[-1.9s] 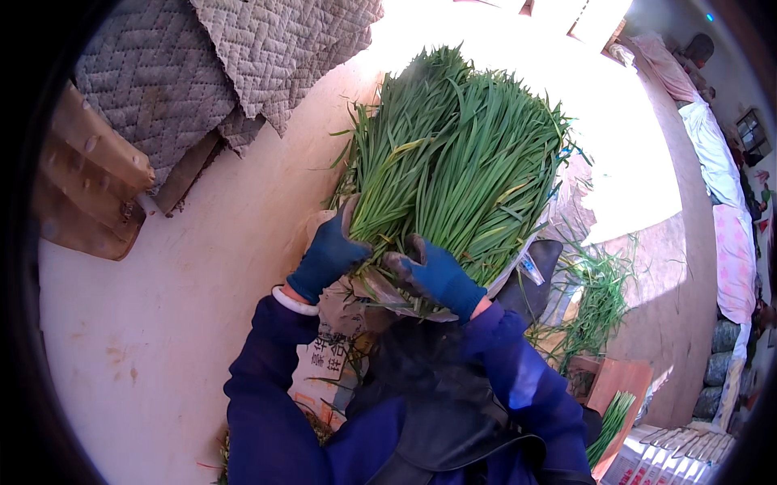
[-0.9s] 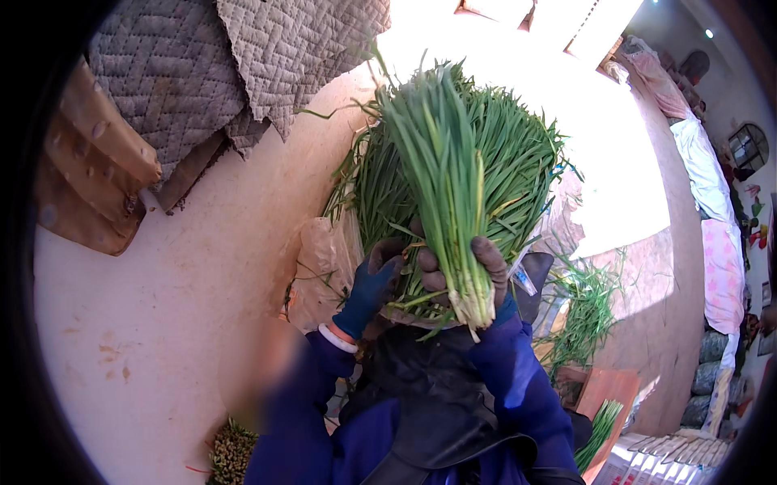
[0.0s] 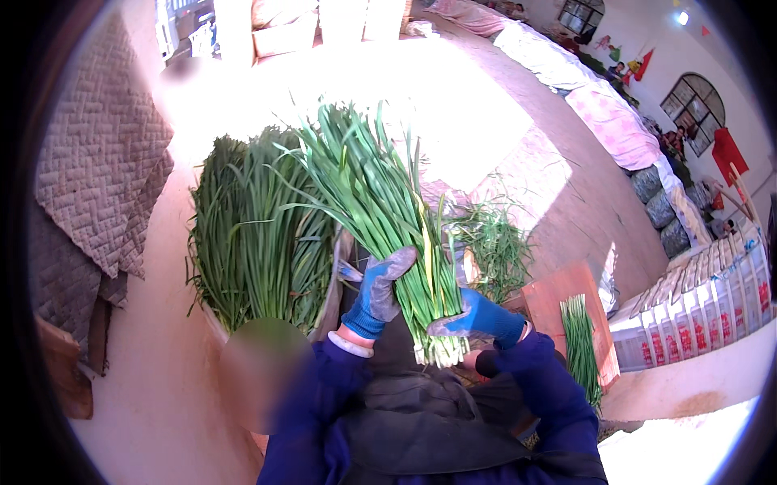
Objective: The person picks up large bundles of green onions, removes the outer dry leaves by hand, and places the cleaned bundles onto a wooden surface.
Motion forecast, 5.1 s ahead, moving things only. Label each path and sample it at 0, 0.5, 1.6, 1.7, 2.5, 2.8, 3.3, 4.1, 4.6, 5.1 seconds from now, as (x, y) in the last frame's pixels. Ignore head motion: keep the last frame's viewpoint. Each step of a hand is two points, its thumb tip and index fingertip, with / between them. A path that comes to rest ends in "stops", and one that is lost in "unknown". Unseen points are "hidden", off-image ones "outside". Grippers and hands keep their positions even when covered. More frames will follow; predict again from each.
bunch of green onions: (388, 230) (498, 258) (452, 309) (450, 312) (389, 330) (367, 353) (367, 358) (370, 358) (362, 328) (352, 336)
left hand: (398, 256)/(413, 240) (464, 317)/(468, 302) (437, 315)/(450, 325) (434, 315)/(448, 321) (367, 379)/(365, 376) (331, 409)/(328, 410) (321, 406)/(317, 410) (323, 407)/(319, 406) (319, 367)/(314, 373) (310, 371)/(317, 383)
right hand: (436, 332)/(422, 302) (490, 290)/(491, 268) (437, 313)/(438, 308) (439, 313)/(440, 307) (429, 312)/(436, 300) (452, 314)/(451, 315) (452, 319)/(455, 314) (428, 297)/(430, 297) (419, 302)/(416, 296) (412, 332)/(408, 329)

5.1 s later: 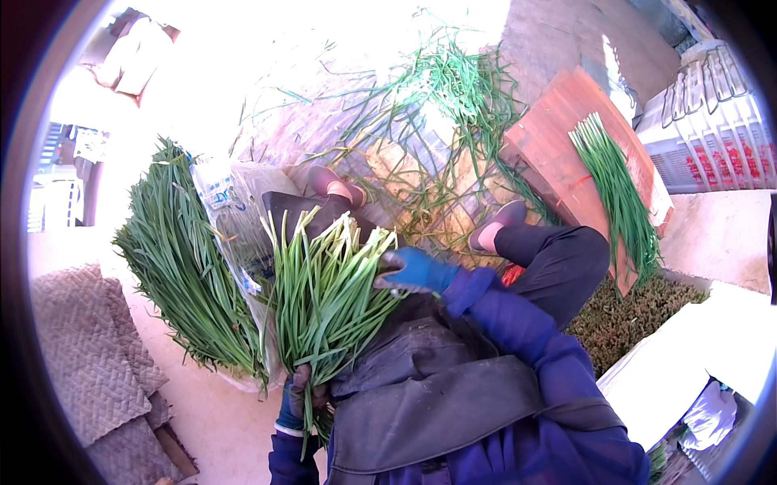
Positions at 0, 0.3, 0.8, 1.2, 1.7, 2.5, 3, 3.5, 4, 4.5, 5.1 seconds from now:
bunch of green onions: (325, 303) (332, 311) (331, 311) (330, 310) (329, 308) (339, 307) (350, 314) (332, 237) (348, 289) (354, 295) (357, 294)
left hand: (300, 371)/(317, 372) (299, 375)/(316, 379) (299, 373)/(317, 380) (300, 378)/(317, 381) (302, 388)/(316, 393) (325, 398)/(324, 385) (322, 396)/(319, 373) (270, 337)/(263, 268) (310, 373)/(315, 337) (325, 382)/(324, 344) (324, 383)/(326, 346)
right hand: (386, 264)/(383, 259) (425, 228)/(419, 216) (440, 213)/(439, 202) (439, 214)/(443, 214) (438, 241)/(435, 241) (375, 223)/(374, 222) (453, 141)/(463, 135) (433, 159)/(426, 161) (432, 193)/(421, 196) (421, 229)/(420, 227) (415, 219)/(412, 226)

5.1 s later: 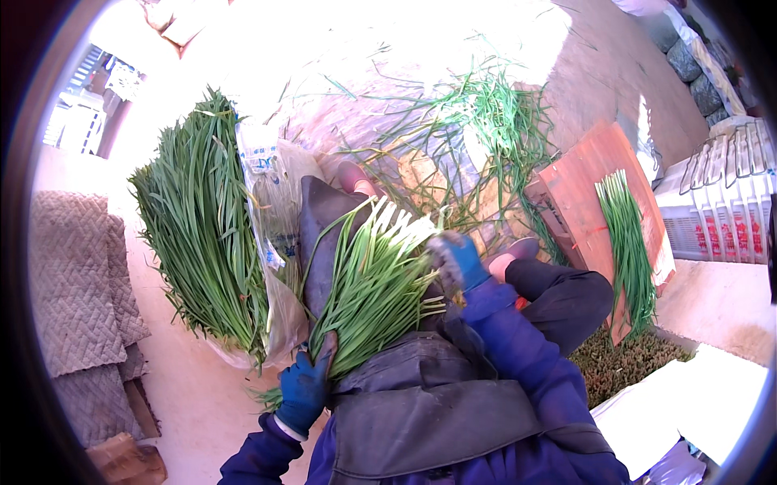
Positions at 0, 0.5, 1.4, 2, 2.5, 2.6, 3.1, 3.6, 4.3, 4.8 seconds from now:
bunch of green onions: (370, 293) (370, 299) (386, 300) (386, 299) (388, 297) (389, 298) (372, 298) (369, 299) stops
left hand: (318, 375)/(330, 338) (323, 371)/(335, 339) (332, 369)/(340, 336) (330, 367)/(343, 337) (348, 373)/(340, 334) (346, 372)/(339, 333) (324, 380)/(322, 342) (327, 375)/(321, 339) (324, 373)/(323, 334) (321, 371)/(316, 338)
right hand: (443, 233)/(438, 239) (400, 259)/(401, 242) (403, 230)/(400, 222) (375, 228)/(382, 223) (392, 229)/(391, 223) (394, 227)/(394, 222) (552, 99)/(557, 87) (449, 181)/(447, 176) (431, 167)/(428, 167) (428, 257)/(424, 252)

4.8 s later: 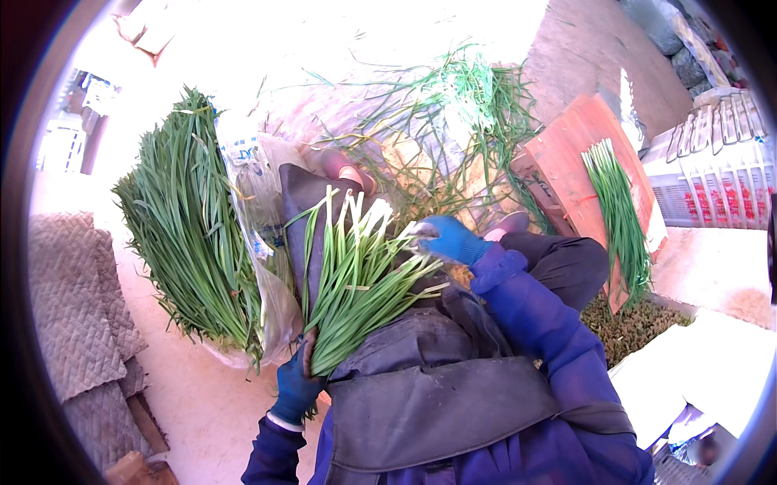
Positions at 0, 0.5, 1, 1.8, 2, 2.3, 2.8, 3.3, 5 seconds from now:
bunch of green onions: (358, 291) (357, 292) (353, 293) (358, 291) (357, 292) (363, 286) (361, 223) (388, 295) (406, 303)
left hand: (321, 364)/(311, 331) (322, 370)/(311, 332) (324, 365)/(313, 330) (326, 365)/(315, 333) (326, 368)/(315, 335) (314, 367)/(311, 327) (288, 260)/(305, 174) (335, 368)/(320, 324) (412, 295)/(412, 272)
right hand: (416, 237)/(412, 232) (395, 250)/(395, 230) (471, 171)/(468, 169) (449, 181)/(446, 180) (401, 233)/(391, 229) (435, 175)/(430, 171) (453, 251)/(448, 245) (412, 214)/(390, 214) (446, 213)/(430, 218)

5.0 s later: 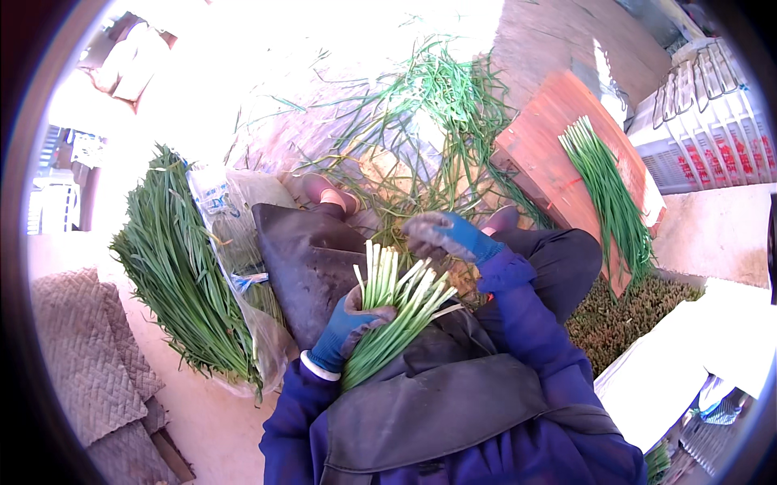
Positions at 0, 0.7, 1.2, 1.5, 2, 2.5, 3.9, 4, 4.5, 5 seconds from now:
bunch of green onions: (388, 321) (376, 324) (365, 323) (365, 322) (360, 315) (369, 323) (413, 283) (408, 281) (350, 246) (427, 302)
left hand: (392, 314)/(392, 289) (375, 314)/(369, 291) (352, 316)/(352, 297) (355, 307)/(354, 291) (363, 300)/(350, 279) (353, 298)/(366, 291) (370, 189)/(379, 144) (349, 195)/(359, 158) (274, 190)/(285, 170) (316, 244)/(374, 207)
right hand: (414, 227)/(403, 233) (392, 253)/(380, 250) (479, 214)/(470, 205) (439, 291)/(427, 272) (417, 262)/(409, 233) (362, 254)/(350, 242) (291, 167)/(262, 122) (286, 160)/(263, 90) (350, 283)/(352, 223) (462, 338)/(424, 316)

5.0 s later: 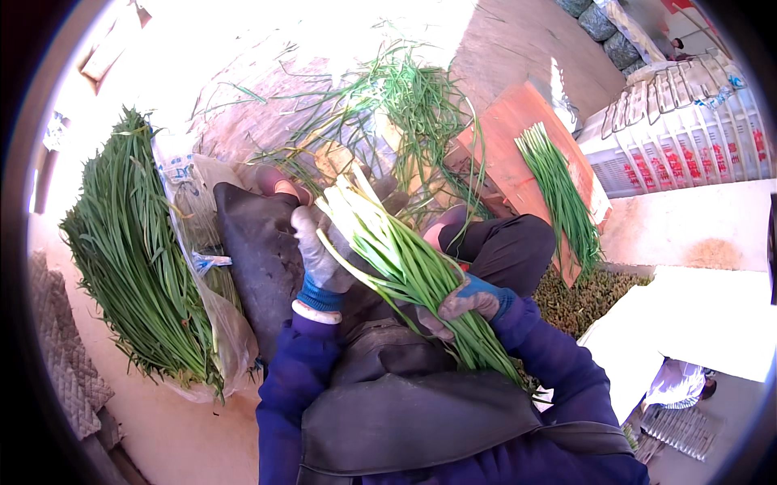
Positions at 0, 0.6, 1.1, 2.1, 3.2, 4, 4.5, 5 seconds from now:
bunch of green onions: (413, 273) (407, 273) (414, 271) (389, 258) (549, 177) (563, 187) stops
left hand: (297, 212)/(355, 181) (357, 204)/(399, 199) (353, 206)/(384, 190) (314, 207)/(325, 202) (401, 257)/(397, 248) (268, 244)/(254, 216) (273, 226)/(257, 209) (281, 234)/(264, 213)
right hand: (453, 305)/(408, 289) (433, 288)/(400, 290) (403, 246)/(410, 219) (347, 286)/(364, 207) (549, 187)/(566, 166) (382, 220)/(377, 214) (357, 203)/(355, 196) (370, 188)/(366, 181)

